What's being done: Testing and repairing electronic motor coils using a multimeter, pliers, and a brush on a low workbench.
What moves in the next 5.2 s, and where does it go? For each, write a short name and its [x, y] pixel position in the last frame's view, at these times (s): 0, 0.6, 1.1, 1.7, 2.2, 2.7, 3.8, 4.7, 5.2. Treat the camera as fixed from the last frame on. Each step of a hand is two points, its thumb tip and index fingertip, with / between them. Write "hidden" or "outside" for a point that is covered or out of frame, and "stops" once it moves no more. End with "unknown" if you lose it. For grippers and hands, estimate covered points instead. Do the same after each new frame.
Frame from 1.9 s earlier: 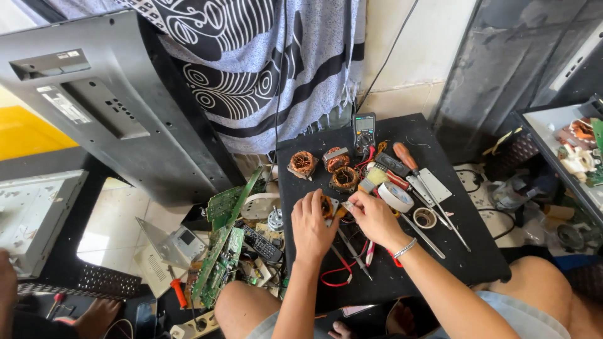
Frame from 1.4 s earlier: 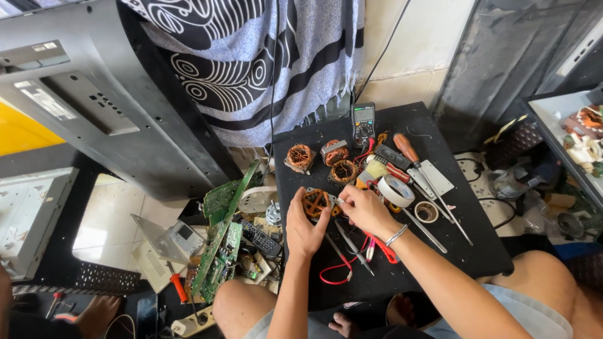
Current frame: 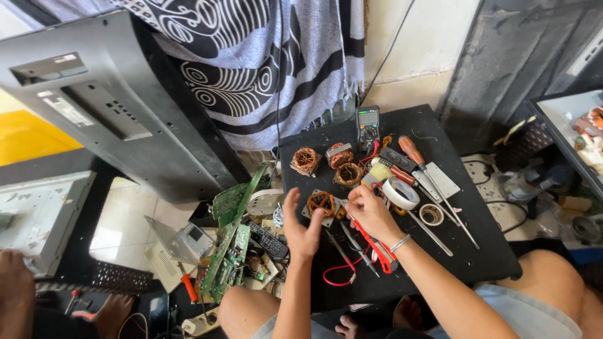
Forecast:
red utility knife: [373, 247] [378, 238] [373, 238] [373, 238] [374, 217] [371, 220] [391, 204] [383, 197] [389, 204]
left hand: [324, 207]/[295, 187] [168, 321]/[130, 310] [228, 269]/[209, 275] [172, 313]/[209, 267] [297, 312]/[294, 297] [341, 257]/[334, 243] [344, 209]/[312, 183] [344, 211]/[316, 185] [339, 212]/[315, 188]
right hand: [348, 206]/[349, 199] [363, 205]/[358, 203] [355, 204]/[351, 201] [355, 204]/[350, 201] [374, 188]/[367, 182] [376, 197]/[362, 179] [352, 198]/[356, 180] [349, 200]/[344, 190] [351, 208]/[347, 199]

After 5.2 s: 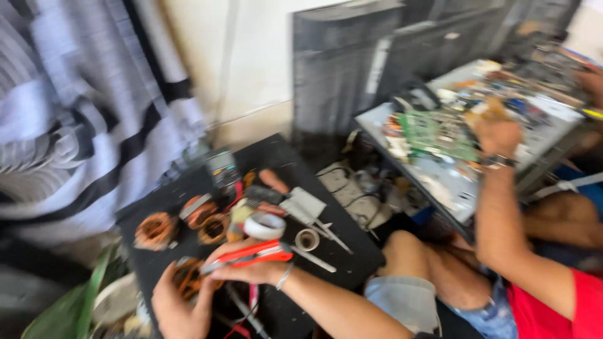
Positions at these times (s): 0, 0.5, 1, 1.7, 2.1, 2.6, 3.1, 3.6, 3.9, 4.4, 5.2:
red utility knife: [251, 255] [241, 247] [253, 237] [253, 238] [252, 239] [253, 240] [253, 242] stops
right hand: [216, 275]/[210, 267] [205, 267]/[199, 266] [217, 260]/[212, 252] [216, 259]/[211, 253] [214, 259]/[210, 252] [215, 259]/[210, 252] [216, 263]/[211, 257] [216, 258]/[211, 251] [214, 261]/[208, 253] [217, 263]/[211, 255] [220, 266]/[211, 260]

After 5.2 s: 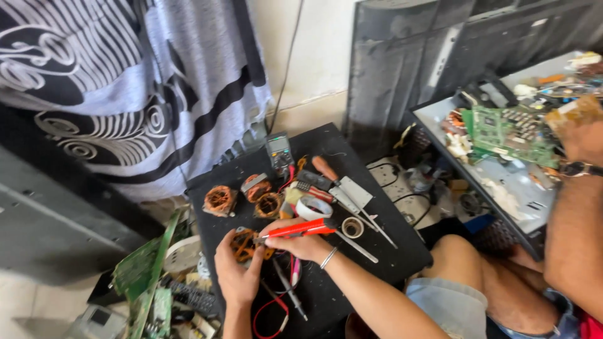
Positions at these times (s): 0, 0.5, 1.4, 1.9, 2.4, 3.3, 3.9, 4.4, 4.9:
copper motor stator with cross-shaped centre: [245, 247] [242, 247] hidden hidden [230, 249] [240, 248] [243, 246] stops

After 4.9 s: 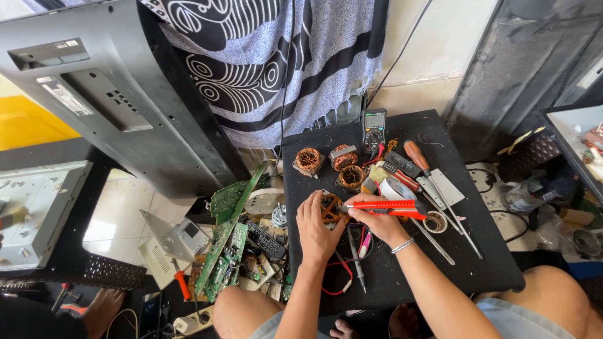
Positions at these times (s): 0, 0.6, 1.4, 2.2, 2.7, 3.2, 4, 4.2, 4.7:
red utility knife: [385, 207] [384, 214] [373, 212] [365, 217] [365, 219] [366, 219] [366, 220] [369, 219] [371, 220]
left hand: [345, 218]/[321, 190] [339, 216]/[311, 190] [324, 206]/[322, 207] stops
right hand: [347, 211]/[345, 203] [350, 201]/[350, 194] [338, 205]/[337, 199] [332, 205]/[331, 201] [332, 207]/[331, 202] [331, 209]/[330, 203] [332, 211]/[331, 205] [335, 205]/[334, 201] [338, 205]/[337, 201]

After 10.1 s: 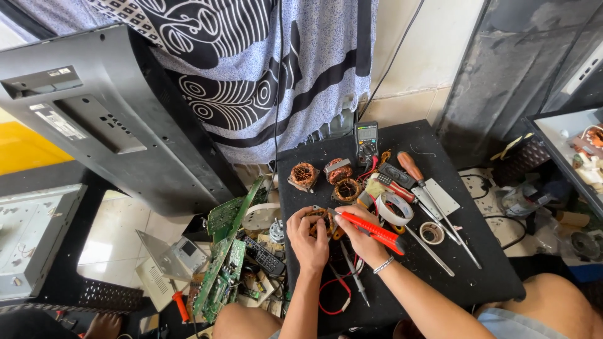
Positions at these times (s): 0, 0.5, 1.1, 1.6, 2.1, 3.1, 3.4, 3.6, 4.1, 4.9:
red utility knife: [370, 230] [364, 235] [376, 239] [417, 179] [402, 182] stops
orange-handled paintbrush: [366, 199] [366, 199] [366, 199] [366, 199] [348, 214] [341, 213] [337, 233] [365, 228] hidden hidden
left hand: [320, 220]/[322, 223] [322, 220]/[321, 223] [321, 219]/[307, 209] [332, 220]/[300, 203] [331, 236]/[302, 212] [330, 238]/[301, 212] [329, 236]/[301, 211] [328, 235]/[300, 210] [337, 238]/[306, 213] [336, 243]/[314, 214]
right hand: [336, 218]/[336, 213] [330, 222]/[329, 217] [342, 222]/[337, 213] [416, 197]/[427, 186] [356, 217]/[349, 215] [337, 217]/[334, 214] [334, 233]/[331, 232] [367, 216]/[354, 218] [346, 224]/[339, 215] [332, 230]/[331, 216]

